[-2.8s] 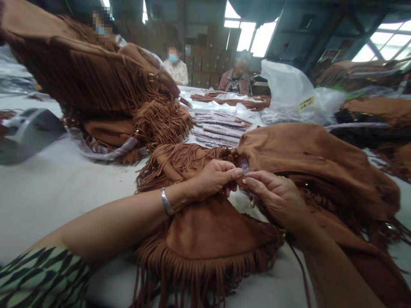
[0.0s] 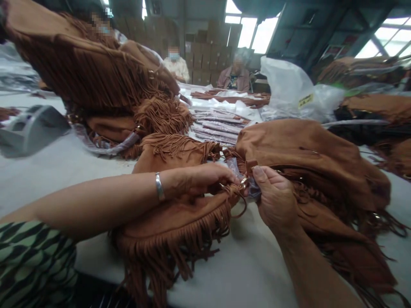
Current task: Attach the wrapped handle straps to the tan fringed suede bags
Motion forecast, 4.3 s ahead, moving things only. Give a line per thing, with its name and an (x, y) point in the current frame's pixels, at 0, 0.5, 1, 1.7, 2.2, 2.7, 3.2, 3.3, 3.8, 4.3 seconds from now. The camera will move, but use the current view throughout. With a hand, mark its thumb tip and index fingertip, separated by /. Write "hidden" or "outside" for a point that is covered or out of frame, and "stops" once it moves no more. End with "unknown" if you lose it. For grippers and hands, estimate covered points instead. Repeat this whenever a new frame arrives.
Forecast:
tan fringed suede bag: (177, 207) (174, 211) (169, 197) (171, 199) (167, 194) (170, 193) (172, 195) (171, 194) (170, 190) (168, 191)
plastic-wrapped handle strap: (249, 184) (260, 192) (250, 190) (242, 185) (245, 197) (245, 189) (243, 194) (242, 197) (244, 188) (237, 201)
left hand: (239, 185)/(242, 190) (253, 201)/(238, 183) (237, 186)/(226, 178) (237, 190)/(227, 177) (239, 204)/(240, 189) (237, 194)/(230, 181) (236, 201)/(243, 186) (236, 202)/(243, 187) (234, 197)/(232, 180) (231, 201)/(238, 191)
right hand: (252, 166)/(249, 176) (267, 164)/(262, 175) (249, 171)/(251, 186) (231, 180)/(233, 182) (243, 183)/(246, 193) (231, 183)/(235, 187) (236, 195)/(242, 195) (237, 196)/(243, 196) (230, 184)/(234, 189) (233, 190)/(244, 195)

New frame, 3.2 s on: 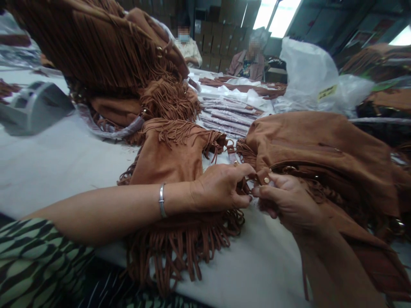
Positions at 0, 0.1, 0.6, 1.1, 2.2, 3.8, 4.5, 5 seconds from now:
tan fringed suede bag: (180, 184) (179, 183) (178, 179) (176, 179) (165, 192) (162, 166) (159, 164) (159, 163)
plastic-wrapped handle strap: (258, 188) (257, 192) (259, 182) (250, 195) (254, 191) (247, 184) (239, 178) (237, 176)
left hand: (249, 196)/(257, 180) (248, 196)/(257, 181) (247, 190)/(245, 173) (243, 195)/(252, 185) (248, 190)/(239, 200) (242, 199)/(225, 188) (235, 195)/(227, 186) (232, 192)/(225, 184)
right hand: (251, 189)/(257, 190) (252, 190)/(258, 190) (244, 177)/(248, 183) (248, 183)/(258, 190) (247, 187)/(253, 192) (256, 182)/(257, 196) (235, 206)/(241, 218) unknown

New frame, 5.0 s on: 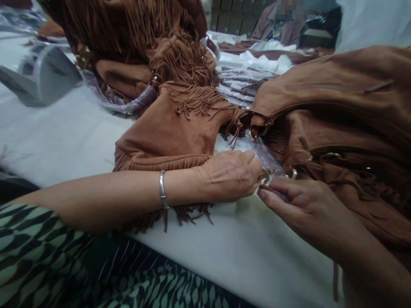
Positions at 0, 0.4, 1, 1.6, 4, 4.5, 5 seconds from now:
tan fringed suede bag: (173, 141) (172, 139) (171, 137) (171, 139) hidden hidden outside
tan fringed suede bag: (337, 86) (337, 86) (337, 86) (337, 86) (337, 86) (337, 86) (317, 85)
plastic-wrapped handle strap: (269, 162) (269, 162) (267, 157) (267, 161) hidden hidden (216, 20)
left hand: (258, 179)/(249, 170) (256, 170)/(248, 167) (250, 182)/(248, 173) (250, 189)/(245, 179) unknown

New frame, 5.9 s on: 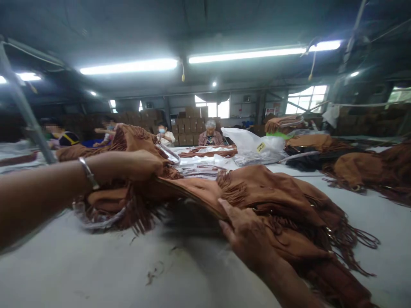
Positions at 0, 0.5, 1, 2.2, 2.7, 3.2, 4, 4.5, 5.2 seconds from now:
tan fringed suede bag: (183, 192) (167, 272) (173, 255) (142, 245) (142, 245) (142, 245) (142, 245) (166, 274) (153, 285)
plastic-wrapped handle strap: hidden hidden hidden (161, 189) (168, 190) (177, 214) (207, 240) (224, 252) (217, 264)
left hand: (154, 173)/(153, 175) (186, 205)/(185, 204) (188, 203)/(187, 201) (142, 161)/(155, 168) (154, 177)/(172, 187) (171, 205)/(195, 221) (194, 212)/(191, 215) (192, 197)/(185, 201) (191, 210)/(189, 203)
right hand: (225, 219)/(221, 199) (236, 250)/(235, 265) (199, 185)/(202, 189) (164, 200)/(173, 209) (167, 206)/(182, 220) (205, 189)/(210, 202) (189, 189)/(198, 196) (199, 205)/(203, 212) (202, 198)/(204, 205)

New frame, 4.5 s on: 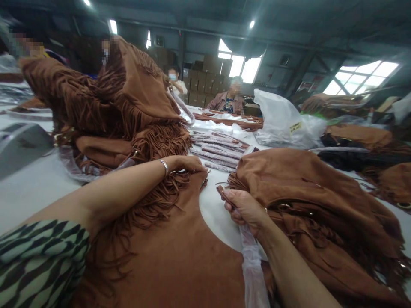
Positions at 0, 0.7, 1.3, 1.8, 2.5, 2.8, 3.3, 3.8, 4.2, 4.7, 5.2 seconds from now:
tan fringed suede bag: (170, 257) (156, 283) (150, 277) (135, 287) (136, 282) (131, 287) (131, 291) (133, 292) (131, 294) (133, 290) (137, 290)
plastic-wrapped handle strap: (252, 261) (239, 271) (235, 255) (211, 262) (214, 260) (247, 248) (222, 265) (241, 265) (246, 268) (235, 269) (232, 265)
left hand: (210, 174)/(199, 175) (211, 193)/(208, 183) (203, 188)/(207, 171) (204, 197)/(209, 173) (203, 196)/(202, 189) (208, 209)/(206, 199) (208, 200)/(201, 194) (207, 206)/(211, 189) (208, 206)/(215, 188) (208, 210)/(212, 194) (210, 210)/(209, 197)
right hand: (221, 189)/(225, 198) (228, 181)/(228, 190) (215, 186)/(218, 194) (203, 187)/(208, 193) (202, 187)/(212, 194) (208, 198)/(216, 199) (205, 188)/(214, 193) (222, 178)/(218, 198) (222, 193)/(226, 205) (213, 192)/(216, 202) (212, 194)/(217, 204)

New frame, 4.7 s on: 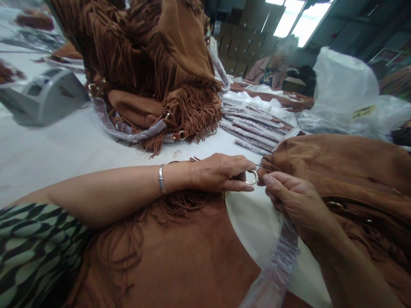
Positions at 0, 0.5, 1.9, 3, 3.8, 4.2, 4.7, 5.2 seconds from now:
plastic-wrapped handle strap: (281, 261) (280, 257) (268, 252) (267, 254) (265, 258) (267, 257) (264, 265) (261, 265)
left hand: (252, 192)/(256, 175) (251, 192)/(248, 178) (249, 192)/(245, 176) (250, 193)/(247, 175) (250, 198)/(248, 180) (251, 197)/(250, 181) (246, 200)/(255, 186) (247, 190)/(247, 171)
right hand: (262, 174)/(258, 185) (260, 175)/(261, 187) (254, 173)/(255, 186) (263, 170)/(259, 181) (254, 179)/(254, 188) (257, 184)/(254, 193) (259, 189)/(256, 198) (252, 188)/(250, 193)

